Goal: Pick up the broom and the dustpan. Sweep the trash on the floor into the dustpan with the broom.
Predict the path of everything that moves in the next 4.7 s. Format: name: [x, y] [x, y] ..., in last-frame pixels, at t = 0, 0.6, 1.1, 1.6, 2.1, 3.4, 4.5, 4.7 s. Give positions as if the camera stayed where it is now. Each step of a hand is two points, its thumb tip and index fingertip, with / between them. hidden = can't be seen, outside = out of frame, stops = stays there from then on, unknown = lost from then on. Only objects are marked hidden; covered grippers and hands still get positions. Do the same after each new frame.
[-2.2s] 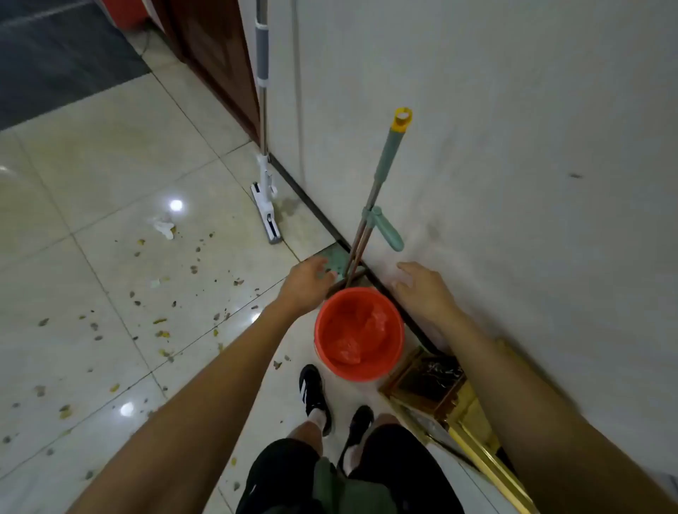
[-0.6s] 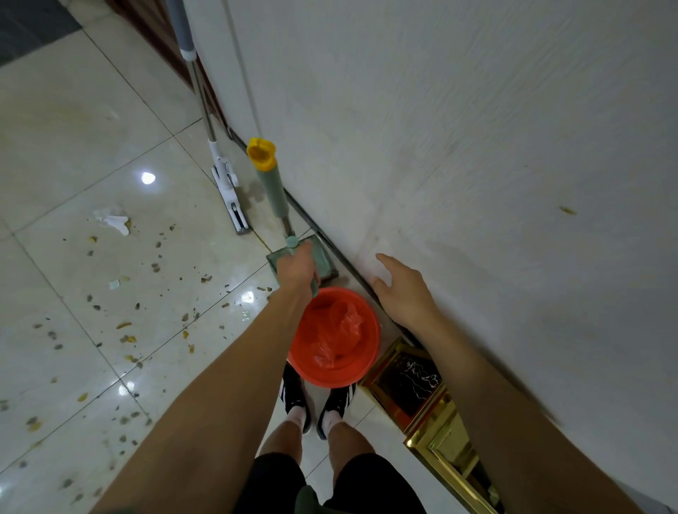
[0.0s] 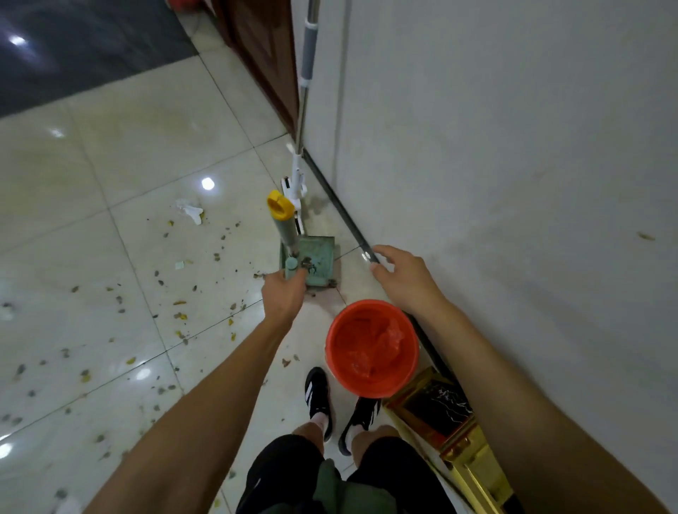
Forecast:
green broom with yellow-tipped handle: [291, 246] [237, 358] [226, 403] [233, 412] [234, 420] outside outside outside
green long-handled dustpan: [308, 261] [240, 266] [217, 313] [190, 314] [161, 334] outside outside outside
left hand: [303, 268]/[303, 284] [247, 371]/[239, 377] [245, 411]/[235, 421] [250, 424]/[248, 427] [247, 428]/[246, 425] outside outside outside
right hand: [374, 263]/[373, 246] [209, 368]/[230, 347] [252, 454]/[250, 438] [275, 469]/[272, 444] [296, 443]/[277, 423] outside outside outside

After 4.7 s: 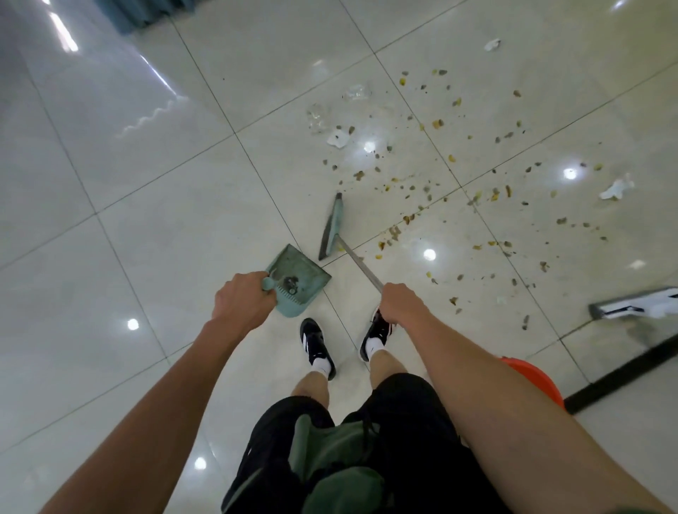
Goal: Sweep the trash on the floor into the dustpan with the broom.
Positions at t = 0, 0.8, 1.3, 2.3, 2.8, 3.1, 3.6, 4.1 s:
green broom with yellow-tipped handle: [360, 265] [436, 249] [342, 184] [339, 179] [410, 220] [410, 208] [334, 127] [259, 61]
green long-handled dustpan: [295, 281] [365, 249] [273, 201] [250, 153] [325, 178] [338, 183] [243, 107] [174, 56]
yellow and brown peel scraps: [450, 191] [450, 191] [450, 191] [450, 191] [470, 179] [461, 184] stops
left hand: [266, 291]/[264, 296] [339, 251]/[335, 249] [235, 214]/[241, 211] [232, 162]/[237, 158] [302, 179]/[310, 177] [306, 172]/[308, 174] [207, 106]/[214, 110] [136, 60]/[142, 67]
right hand: [391, 304]/[388, 300] [464, 293]/[460, 290] [381, 228]/[382, 228] [372, 216]/[373, 218] [432, 263]/[433, 264] [438, 262]/[436, 263] [365, 169]/[365, 175] [293, 94]/[294, 102]

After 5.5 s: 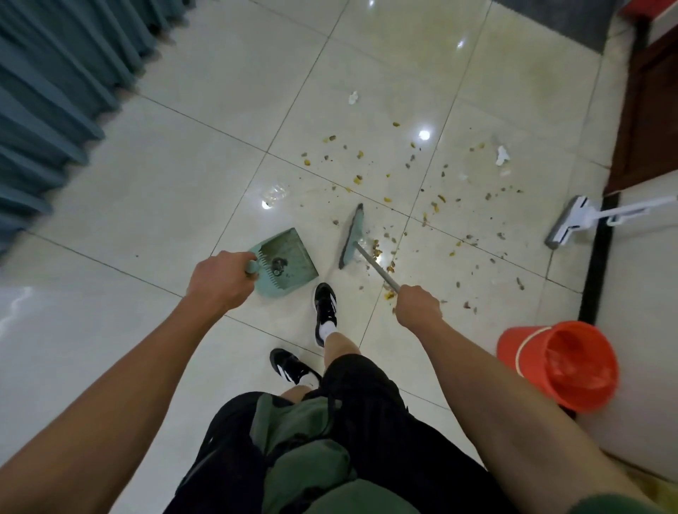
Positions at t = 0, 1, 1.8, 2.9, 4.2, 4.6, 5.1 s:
green broom with yellow-tipped handle: [375, 266] [270, 167] [391, 194] [325, 94] [381, 134] [416, 172] [417, 118]
green long-handled dustpan: [283, 263] [214, 183] [330, 149] [258, 71] [323, 55] [381, 97] [371, 53]
yellow and brown peel scraps: [408, 217] [385, 152] [440, 158] [405, 113] [434, 106] [450, 139] [428, 200]
clear plastic wrapper: [275, 195] [275, 195] [408, 180] hidden [398, 134] hidden hidden
left hand: [250, 271]/[254, 265] [188, 189]/[193, 189] [308, 137]/[312, 140] [228, 69]/[233, 74] [312, 48]/[310, 53] [370, 82]/[368, 84] [357, 40]/[355, 45]
right hand: [408, 304]/[405, 297] [307, 195]/[306, 194] [417, 231]/[415, 231] [350, 135]/[350, 137] [393, 173]/[392, 174] [420, 211]/[418, 214] [418, 163]/[419, 164]

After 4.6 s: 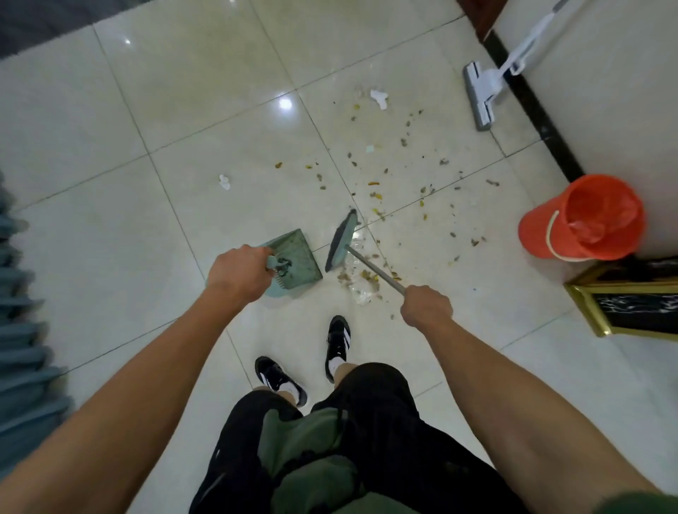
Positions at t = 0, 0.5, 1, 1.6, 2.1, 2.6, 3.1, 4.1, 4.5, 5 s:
green broom with yellow-tipped handle: [373, 267] [330, 232] [188, 175] [177, 151] [265, 153] [337, 177] [327, 142] outside [331, 3] [330, 56]
green long-handled dustpan: [290, 263] [243, 241] [87, 208] [97, 180] [175, 135] [260, 114] [251, 84] outside outside outside
crumpled white tissue: [379, 99] [379, 99] [379, 99] [379, 99] [379, 99] [379, 99] [379, 99] [379, 99] [379, 99] [370, 19]
yellow and brown peel scraps: [381, 233] [369, 204] [369, 204] [369, 204] [369, 204] [367, 224] [393, 238] [393, 238] [393, 238] [381, 175]
left hand: [271, 266]/[268, 263] [221, 249]/[222, 249] [56, 217]/[55, 223] [68, 192]/[73, 189] [152, 135]/[155, 134] [231, 107]/[235, 107] [220, 71]/[227, 72] outside outside outside
right hand: [415, 304]/[412, 300] [375, 276]/[373, 267] [236, 207]/[240, 204] [208, 175]/[214, 174] [298, 189]/[301, 190] [357, 220]/[359, 222] [342, 191]/[347, 193] [302, 34]/[307, 42] [330, 41]/[329, 44] [322, 91]/[327, 97]

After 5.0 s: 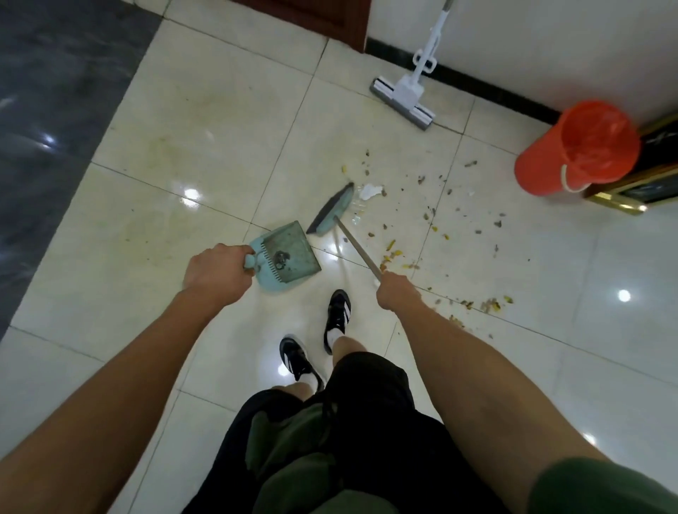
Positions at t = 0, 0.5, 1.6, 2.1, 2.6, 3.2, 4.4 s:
green broom with yellow-tipped handle: [358, 248] [384, 315] [451, 348] [448, 308] [371, 210] [358, 129] [409, 250]
green long-handled dustpan: [284, 258] [289, 319] [369, 366] [385, 324] [288, 217] [292, 121] [337, 178]
crumpled white tissue: [370, 192] [418, 226] [418, 226] [418, 226] [418, 226] [418, 226] [419, 242]
yellow and brown peel scraps: [408, 252] [426, 285] [439, 314] [425, 301] [425, 301] [425, 301] [419, 280]
left hand: [248, 267]/[250, 261] [256, 321]/[259, 316] [343, 358]/[341, 353] [356, 317]/[353, 310] [255, 212]/[254, 212] [260, 124]/[257, 126] [313, 159]/[315, 161]
right hand: [388, 292]/[388, 286] [413, 368]/[414, 360] [482, 401]/[475, 392] [482, 370]/[474, 359] [400, 258]/[395, 254] [376, 171]/[374, 175] [405, 307]/[408, 304]

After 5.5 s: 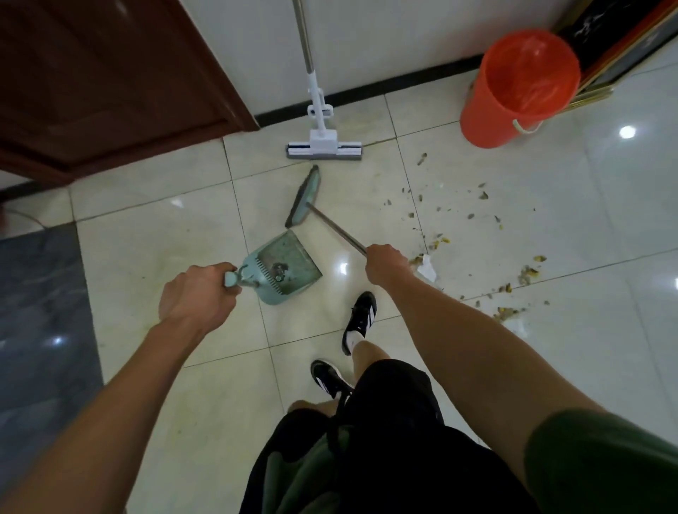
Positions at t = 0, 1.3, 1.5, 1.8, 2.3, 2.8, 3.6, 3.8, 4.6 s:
green broom with yellow-tipped handle: [338, 229] [427, 288] [428, 276] [433, 219] [457, 132] [495, 167] [494, 240] [488, 232] [604, 162]
green long-handled dustpan: [282, 269] [339, 183] [342, 177] [359, 165] [405, 126] [468, 135] [465, 142] [459, 111] [570, 86]
yellow and brown peel scraps: [477, 281] [441, 294] [468, 304] [468, 304] [468, 304] [468, 304] [513, 252] [471, 307] [471, 307]
left hand: [232, 285]/[232, 285] [318, 163]/[319, 167] [326, 155]/[324, 158] [332, 144]/[331, 146] [380, 94]/[377, 93] [438, 97]/[436, 94] [469, 86]/[465, 83] [461, 68]/[461, 66] [563, 39]/[557, 46]
right hand: [379, 265]/[373, 260] [435, 351]/[436, 345] [432, 337]/[433, 334] [433, 293]/[431, 287] [458, 190]/[456, 188] [503, 220]/[494, 218] [472, 285]/[472, 286] [460, 276]/[463, 278] [562, 200]/[558, 204]

